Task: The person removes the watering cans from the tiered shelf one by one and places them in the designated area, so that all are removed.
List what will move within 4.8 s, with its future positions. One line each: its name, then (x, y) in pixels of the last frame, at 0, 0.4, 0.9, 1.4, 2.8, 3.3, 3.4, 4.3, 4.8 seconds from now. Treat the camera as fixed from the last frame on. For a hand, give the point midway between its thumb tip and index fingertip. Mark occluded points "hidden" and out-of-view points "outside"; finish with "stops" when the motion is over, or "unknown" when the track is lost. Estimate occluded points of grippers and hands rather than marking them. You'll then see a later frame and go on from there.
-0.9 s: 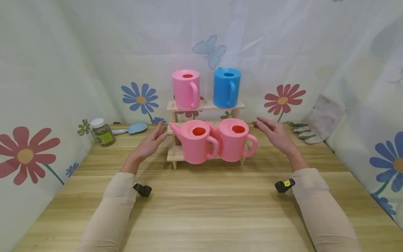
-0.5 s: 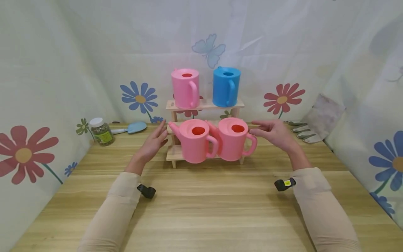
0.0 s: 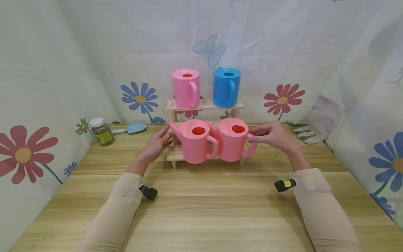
coral pink watering can: (232, 140) (233, 140) (235, 139) (252, 131) (254, 127) (249, 124) stops
right hand: (244, 135) (242, 136) (245, 133) (265, 125) (254, 124) (248, 123) (248, 123) (232, 118) (209, 135)

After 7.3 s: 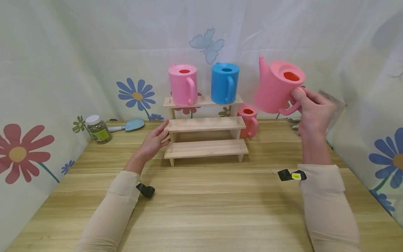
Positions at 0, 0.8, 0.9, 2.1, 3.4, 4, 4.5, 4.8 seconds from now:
coral pink watering can: (278, 87) (275, 112) (272, 116) (267, 120) stops
right hand: (291, 89) (278, 110) (275, 114) (268, 119) (230, 88) (226, 78) stops

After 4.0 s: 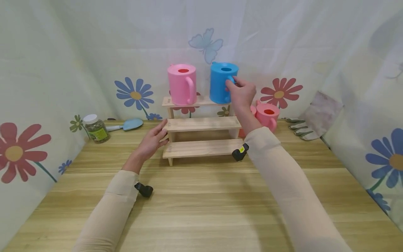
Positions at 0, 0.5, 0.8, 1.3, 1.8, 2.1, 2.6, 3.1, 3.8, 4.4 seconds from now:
blue watering can: (224, 83) (223, 83) (223, 84) (234, 83) (257, 95) (262, 105) (270, 117) (264, 132) (260, 141) (258, 140)
right hand: (225, 78) (226, 77) (227, 78) (241, 78) (264, 97) (269, 109) (273, 123) (270, 137) (264, 145) (263, 144)

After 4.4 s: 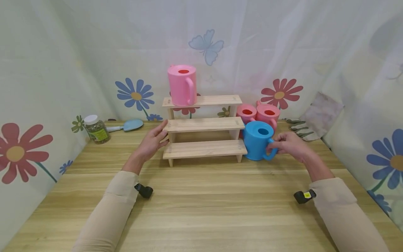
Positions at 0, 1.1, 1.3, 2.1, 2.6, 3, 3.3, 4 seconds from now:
right hand: (263, 145) (266, 123) (259, 122) (207, 99) (189, 86) (185, 82) (188, 81) (194, 83)

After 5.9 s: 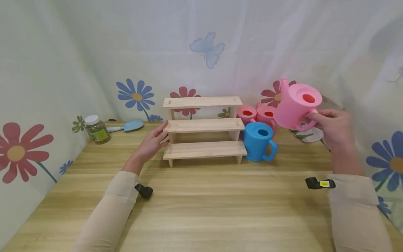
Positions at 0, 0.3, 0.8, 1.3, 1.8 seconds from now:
light pink watering can: (297, 106) (296, 121) (291, 138) (288, 143) (285, 145)
right hand: (301, 114) (304, 126) (299, 142) (295, 147) (294, 149)

